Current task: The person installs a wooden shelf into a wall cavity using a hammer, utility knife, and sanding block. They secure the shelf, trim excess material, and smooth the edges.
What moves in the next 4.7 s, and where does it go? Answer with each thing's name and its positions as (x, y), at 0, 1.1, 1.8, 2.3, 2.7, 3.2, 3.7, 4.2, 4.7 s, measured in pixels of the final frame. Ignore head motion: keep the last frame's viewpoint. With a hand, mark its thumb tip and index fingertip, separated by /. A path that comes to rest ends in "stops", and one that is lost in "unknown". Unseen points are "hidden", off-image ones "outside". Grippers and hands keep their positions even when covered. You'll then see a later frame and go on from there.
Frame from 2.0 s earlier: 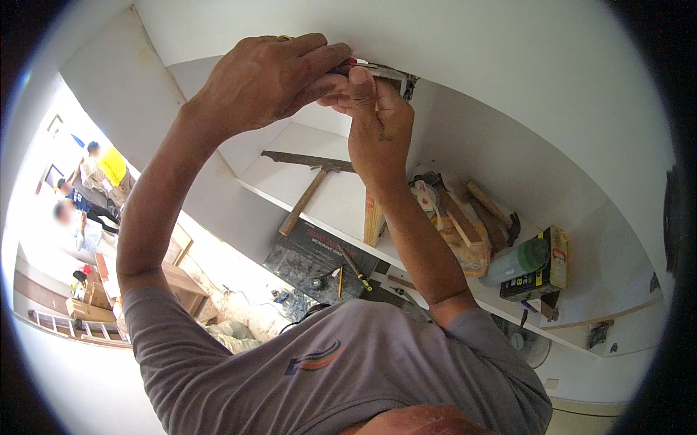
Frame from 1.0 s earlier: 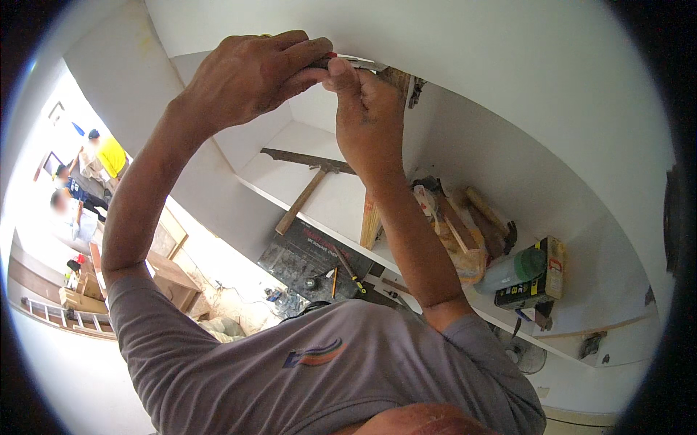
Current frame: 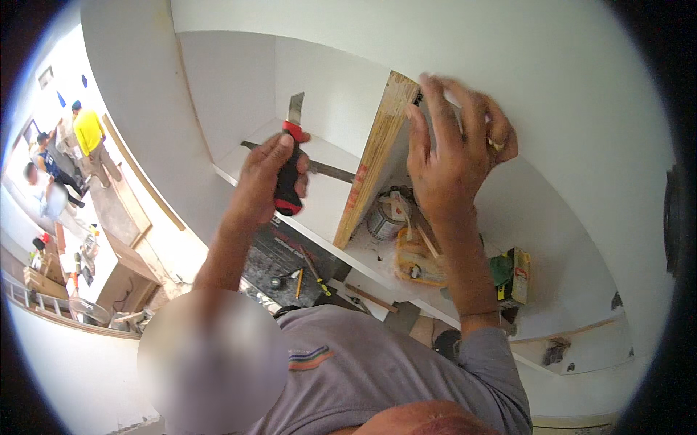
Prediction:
red and black utility knife: (290, 160) (362, 165) (432, 151) (433, 132) (434, 109) (440, 111) (350, 123) (367, 122) (381, 124)
left hand: (288, 132)/(309, 139) (358, 124)/(378, 132) (416, 113)/(432, 118) (439, 112)/(443, 125) (432, 89)/(444, 108) (432, 89)/(447, 106) (361, 71)/(381, 86) (385, 68)/(401, 86) (396, 68)/(404, 87)
right hand: (402, 116)/(418, 85) (418, 120)/(427, 104) (426, 210)/(441, 136) (456, 172)/(452, 128) (458, 147)/(452, 107) (463, 147)/(455, 107) (423, 154)/(429, 119) (419, 96)/(414, 91) (420, 92)/(414, 89)

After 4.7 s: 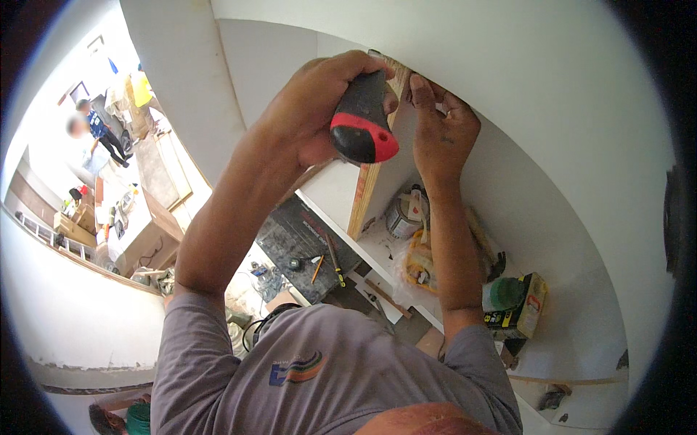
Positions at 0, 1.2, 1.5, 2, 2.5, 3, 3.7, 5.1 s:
red and black utility knife: (364, 111) (348, 104) (360, 97) (372, 153) (341, 149) (379, 81) (387, 76) (319, 175)
left hand: (376, 54)/(393, 74) (369, 56)/(385, 74) (374, 51)/(395, 68) (347, 96)/(367, 99) (334, 143)/(340, 127) (363, 91)/(361, 69) (362, 76)/(354, 61) (350, 187)/(352, 181)
right hand: (416, 81)/(415, 80) (416, 82)/(414, 79) (415, 81)/(414, 81) (427, 145)/(441, 117) (368, 192)/(358, 158) (379, 92)/(360, 95) (385, 71)/(365, 74) (373, 315)/(377, 307)

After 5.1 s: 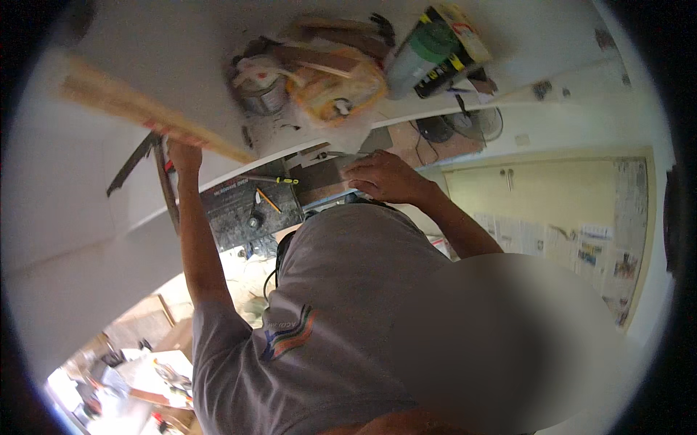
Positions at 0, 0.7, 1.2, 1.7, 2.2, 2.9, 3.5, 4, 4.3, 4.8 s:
red and black utility knife: (170, 165) (174, 161) (182, 155) (192, 148) stops
metal file with yellow and black handle: (269, 179) (269, 179) (269, 179) (269, 179) (269, 179) (281, 219) (154, 251) (94, 93) (67, 86) (60, 88)
left hand: (196, 134)/(190, 130) (124, 153)/(127, 136) (189, 117)/(177, 108) (255, 209)/(255, 208) (309, 166)/(307, 182) (298, 227)/(303, 228) (197, 276)/(202, 256) (62, 202)/(40, 193) unknown
right hand: (354, 186)/(348, 176) (424, 148)/(424, 143) (414, 155)/(410, 153) (366, 160)/(359, 156) (404, 188)/(400, 183) (330, 160)/(303, 151) unknown

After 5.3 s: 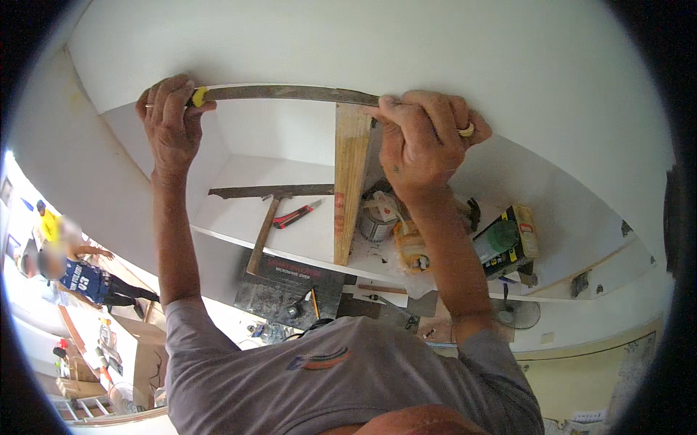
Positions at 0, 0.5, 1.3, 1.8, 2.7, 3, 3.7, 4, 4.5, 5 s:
metal file with yellow and black handle: (272, 91) (252, 88) (258, 83) (265, 86) (277, 82) (288, 83) (292, 89) (283, 91) (309, 95) (292, 91)
left hand: (210, 97)/(192, 81) (192, 102)/(176, 85) (203, 93)/(203, 78) (213, 91)/(206, 81) (217, 89)/(213, 82) (229, 93)/(223, 84) (241, 93)/(231, 85) (224, 99)/(221, 86) (239, 97)/(232, 87) (236, 93)/(229, 86)
right hand: (381, 109)/(379, 111) (379, 108)/(378, 104) (371, 107)/(374, 102) (374, 105)/(375, 106) (379, 109)/(383, 104) (390, 111)/(396, 106) (415, 117)/(416, 118) (403, 113)/(404, 113) (418, 123)/(424, 124) (415, 118)/(421, 116)

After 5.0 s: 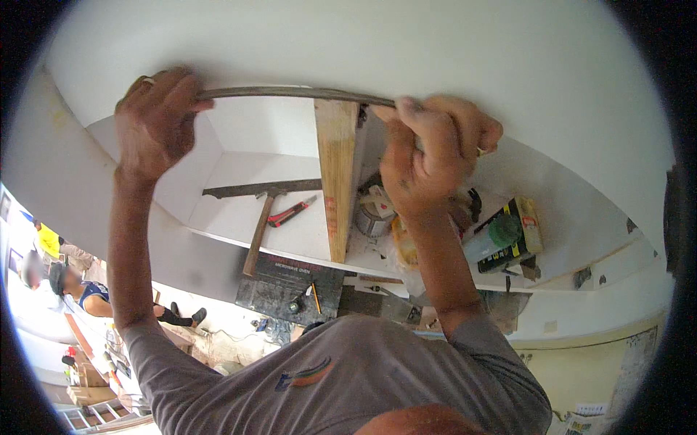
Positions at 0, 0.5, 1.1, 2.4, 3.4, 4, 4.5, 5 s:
metal file with yellow and black handle: (267, 91) (283, 94) (271, 95) (280, 90) (250, 240) (286, 259) (342, 319) (348, 316)
left hand: (207, 100)/(198, 94) (218, 100)/(204, 96) (219, 100)/(200, 96) (210, 102)/(208, 87) (251, 259)/(255, 270) (295, 278)/(309, 276) (352, 319)/(361, 310) (363, 314)/(365, 309)
right hand: (397, 112)/(401, 110) (405, 121)/(407, 122) (402, 124)/(402, 113) (413, 117)/(411, 116) (321, 207)/(307, 153) (342, 192)/(332, 159) (327, 116)/(373, 67) (324, 100)/(358, 57)

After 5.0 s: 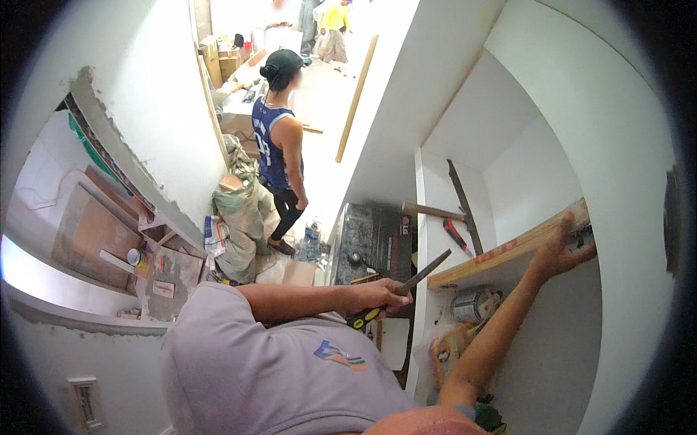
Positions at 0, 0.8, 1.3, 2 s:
left hand: (409, 302)/(409, 304) (407, 296)/(403, 298) (404, 297)/(400, 300) (400, 305)/(393, 308)
right hand: (571, 214)/(597, 225) (587, 207)/(599, 211) stops

